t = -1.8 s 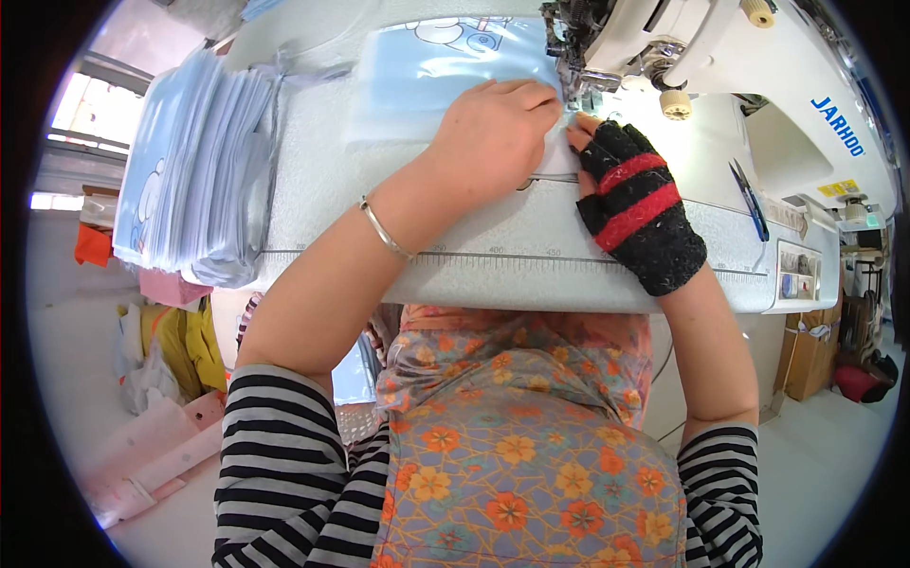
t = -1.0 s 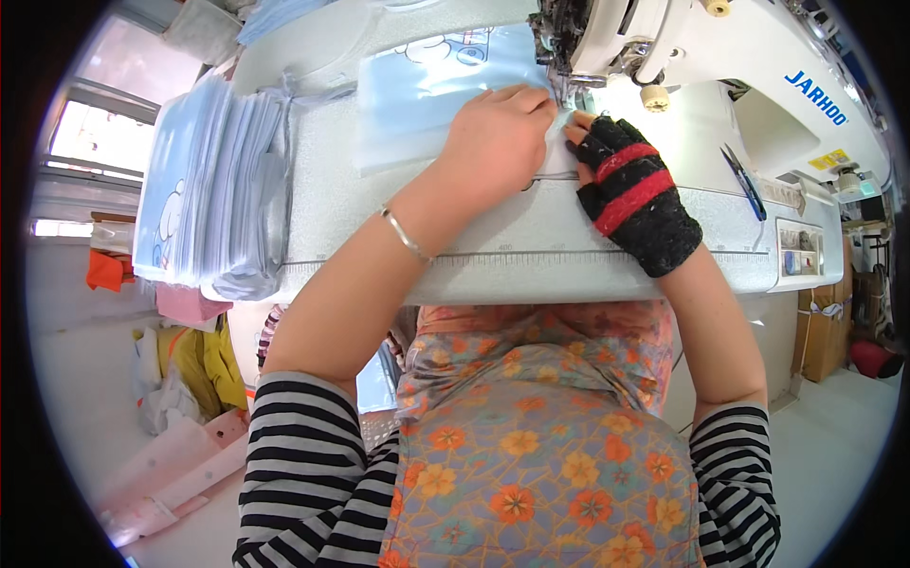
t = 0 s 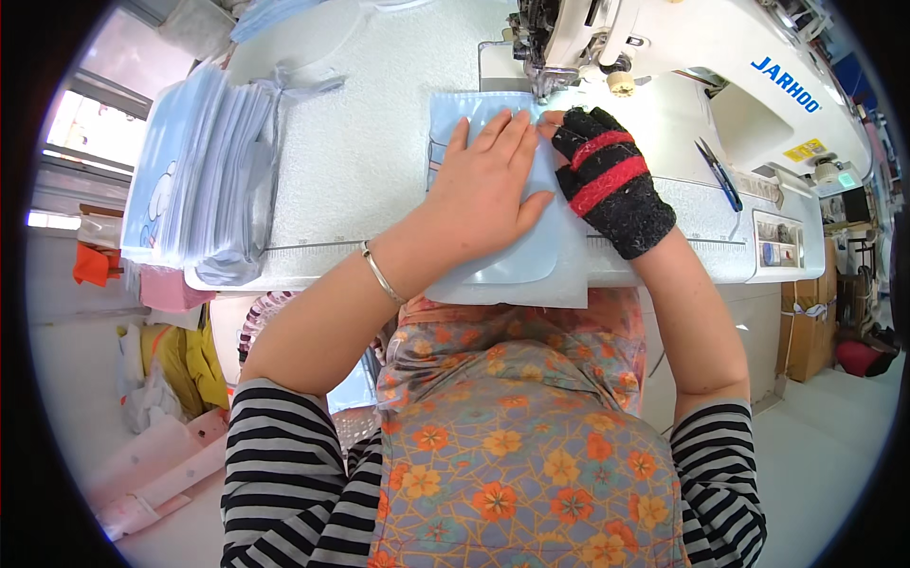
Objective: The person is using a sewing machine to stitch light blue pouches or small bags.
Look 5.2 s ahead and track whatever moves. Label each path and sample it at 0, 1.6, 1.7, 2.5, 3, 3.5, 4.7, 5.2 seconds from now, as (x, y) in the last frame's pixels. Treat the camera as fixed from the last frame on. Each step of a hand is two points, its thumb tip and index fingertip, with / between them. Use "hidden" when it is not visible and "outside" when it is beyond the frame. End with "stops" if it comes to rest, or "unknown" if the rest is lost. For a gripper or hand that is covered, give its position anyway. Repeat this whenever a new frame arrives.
light blue cartoon pouch: (502, 196) (452, 94) (450, 96) (451, 113) (449, 79) (444, 61) (289, 383) (288, 382)
left hand: (539, 192)/(527, 126) (513, 149)/(521, 118) (516, 151)/(521, 120) (535, 189)/(537, 152) (519, 137)/(527, 114) (438, 94)/(443, 66) (280, 370)/(283, 378) (183, 170)/(170, 167)
right hand: (568, 156)/(546, 132) (555, 160)/(551, 124) (557, 158)/(551, 124) (572, 167)/(548, 135) (570, 149)/(551, 124) (578, 141)/(566, 129) (623, 122)/(609, 102) (605, 134)/(591, 120)

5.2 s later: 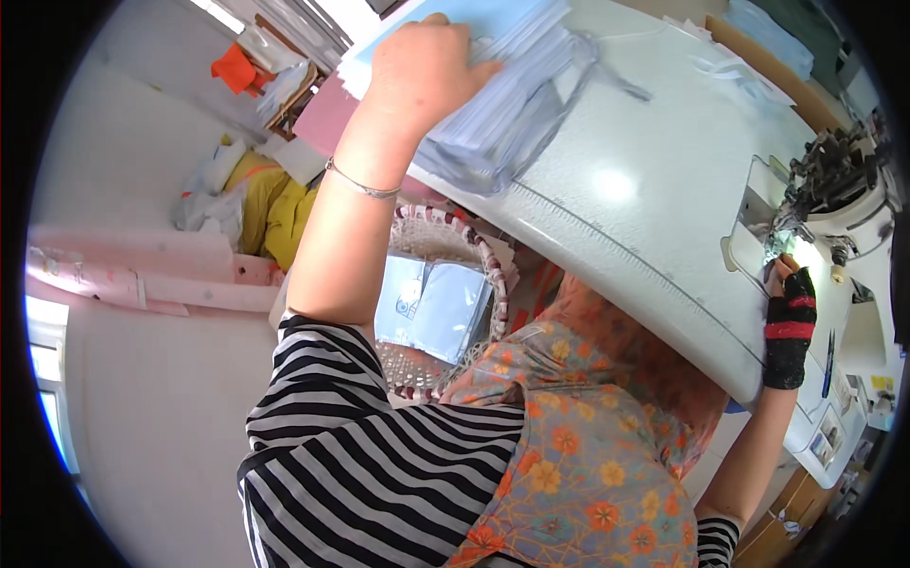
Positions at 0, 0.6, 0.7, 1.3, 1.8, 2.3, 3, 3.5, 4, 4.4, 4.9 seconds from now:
light blue cartoon pouch: (448, 21) (463, 9) (461, 8) (462, 7) (698, 271) (691, 277) (682, 274) (693, 275) (698, 270) (707, 259) (715, 256)
left hand: (488, 51)/(468, 36) (459, 45)/(443, 40) (459, 43)/(442, 45) (439, 21)/(448, 4) (710, 325)/(714, 312) (722, 269)/(731, 251) (728, 261)/(744, 249) (740, 285)/(758, 257) (745, 273)/(761, 252) (744, 259)/(763, 238) (710, 330)/(735, 306)

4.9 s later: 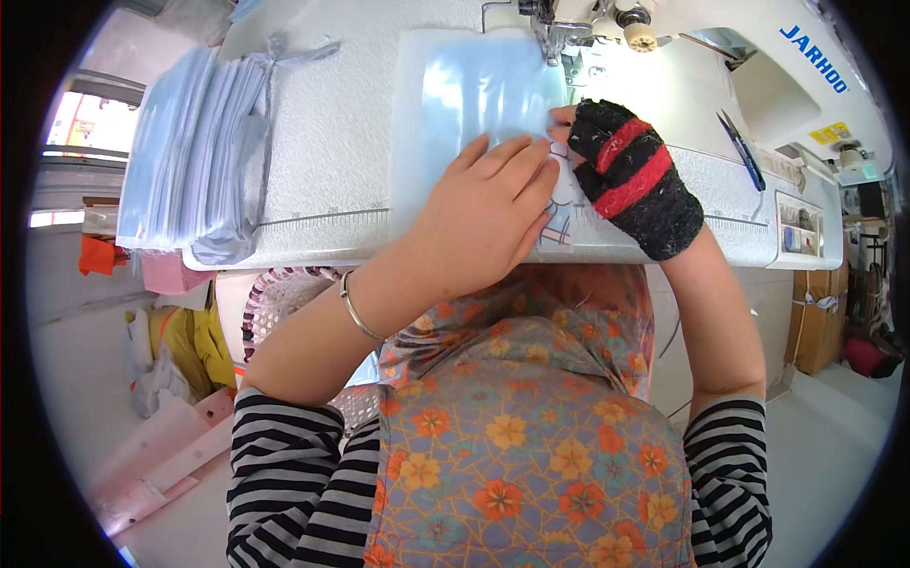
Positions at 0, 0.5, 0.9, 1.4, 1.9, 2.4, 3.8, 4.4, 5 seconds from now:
light blue cartoon pouch: (481, 139) (478, 89) (476, 49) (466, 29) (465, 21) (423, 76) (440, 113) (448, 116) (445, 71)
left hand: (540, 215)/(551, 171) (524, 172)/(544, 145) (513, 111)/(535, 91) (509, 89)/(534, 70) (507, 88)/(533, 66) (504, 97)/(514, 79) outside (529, 139)/(534, 112) (511, 120)/(530, 100)
right hand: (584, 152)/(558, 133) (583, 147)/(553, 116) (581, 133)/(553, 99) (578, 127)/(553, 96) (577, 128)/(552, 97) (583, 115)/(565, 96) (585, 139)/(555, 111) (580, 141)/(557, 110) (582, 143)/(551, 105)

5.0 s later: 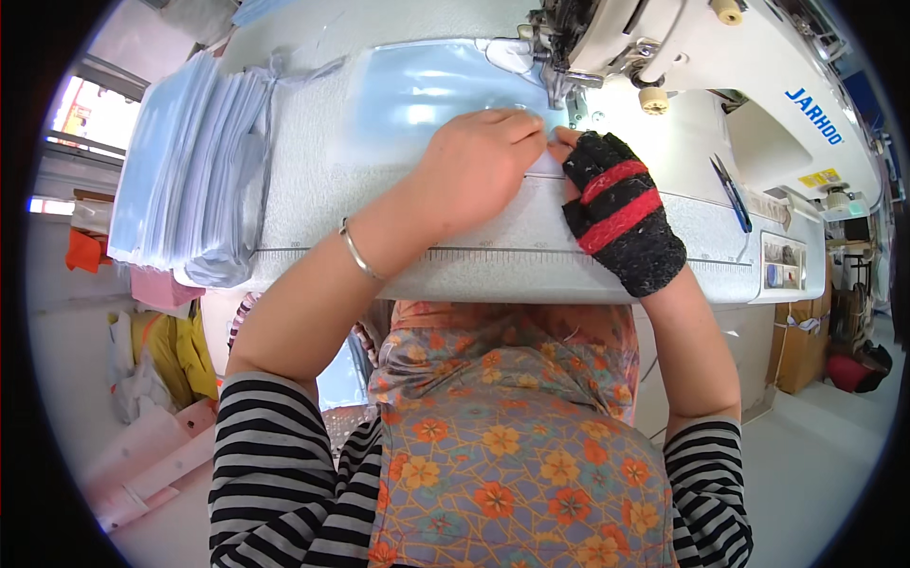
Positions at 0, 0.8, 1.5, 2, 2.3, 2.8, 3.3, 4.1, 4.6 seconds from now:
light blue cartoon pouch: (452, 106) (443, 88) (494, 197) (506, 182) (499, 139) (491, 82) (477, 82) (457, 104) (457, 129)
left hand: (514, 161)/(534, 142) (512, 125)/(538, 111) (537, 187)/(539, 128) (547, 199)/(542, 138) (538, 176)/(545, 133) (515, 139)/(538, 119) (529, 151)/(535, 112) (521, 162)/(537, 129) (537, 163)/(533, 110)
right hand: (581, 186)/(554, 148) (577, 165)/(556, 134) (585, 160)/(563, 142) (585, 169)/(560, 137) (583, 179)/(561, 146) (560, 179)/(556, 137) (576, 163)/(569, 128) (578, 157)/(561, 135) (595, 177)/(567, 141)

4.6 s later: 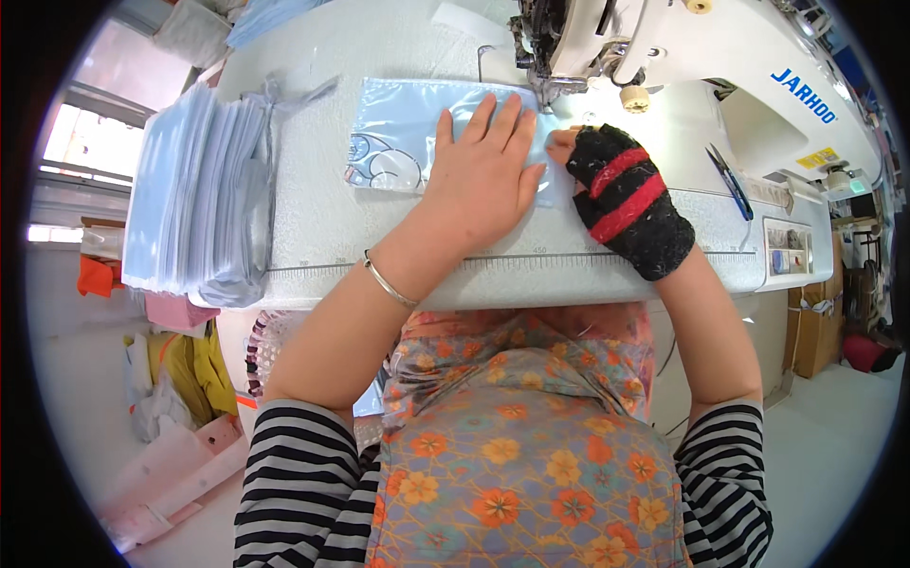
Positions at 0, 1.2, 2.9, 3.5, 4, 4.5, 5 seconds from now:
light blue cartoon pouch: (452, 139) (444, 67) (280, 410) (280, 410) hidden hidden hidden
light blue plastic pouch: (152, 190) (152, 190) (152, 190) (156, 163) (427, 209) (471, 235) (467, 234)
left hand: (532, 167)/(524, 116) (431, 106)/(435, 83) (175, 192)/(152, 185) (162, 196)/(159, 186) (478, 243)/(479, 222) (523, 195)/(518, 182) (512, 186)/(514, 167)
right hand: (591, 176)/(559, 144) (591, 154)/(576, 146) (612, 137)/(598, 129) (604, 142)/(588, 134) (601, 171)/(579, 149) (566, 240)/(549, 212) (541, 214)/(540, 201)

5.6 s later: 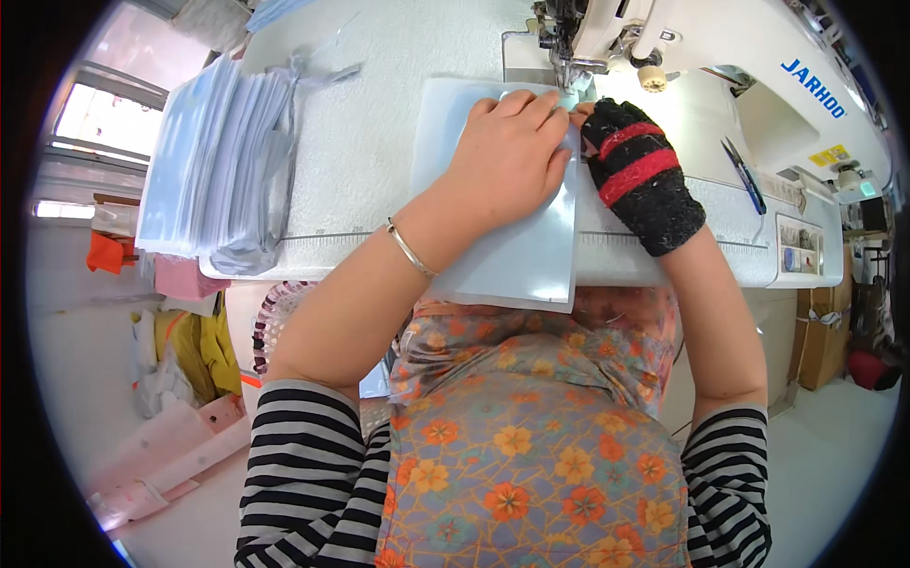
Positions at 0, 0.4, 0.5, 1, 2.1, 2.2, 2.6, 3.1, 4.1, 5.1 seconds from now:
light blue plastic pouch: (498, 193) (497, 191) (496, 187) (498, 135) (493, 53) (493, 52) (454, 117) (467, 148) (469, 85) (462, 91)
left hand: (557, 153)/(562, 116) (556, 146)/(558, 115) (554, 141)/(558, 108) (556, 192)/(560, 140) (524, 117)/(549, 103) (525, 115)/(548, 100) (528, 121)/(538, 107) (563, 167)/(560, 116) (538, 128)/(553, 109) (508, 105)/(521, 100)
right hand: (594, 142)/(576, 118) (598, 164)/(578, 148) (592, 171)/(573, 155) (595, 177)/(572, 155) (595, 164)/(566, 127) (596, 163)/(568, 126) (592, 152)/(570, 122) (592, 164)/(571, 141) (594, 159)/(572, 127) (595, 139)/(575, 118)

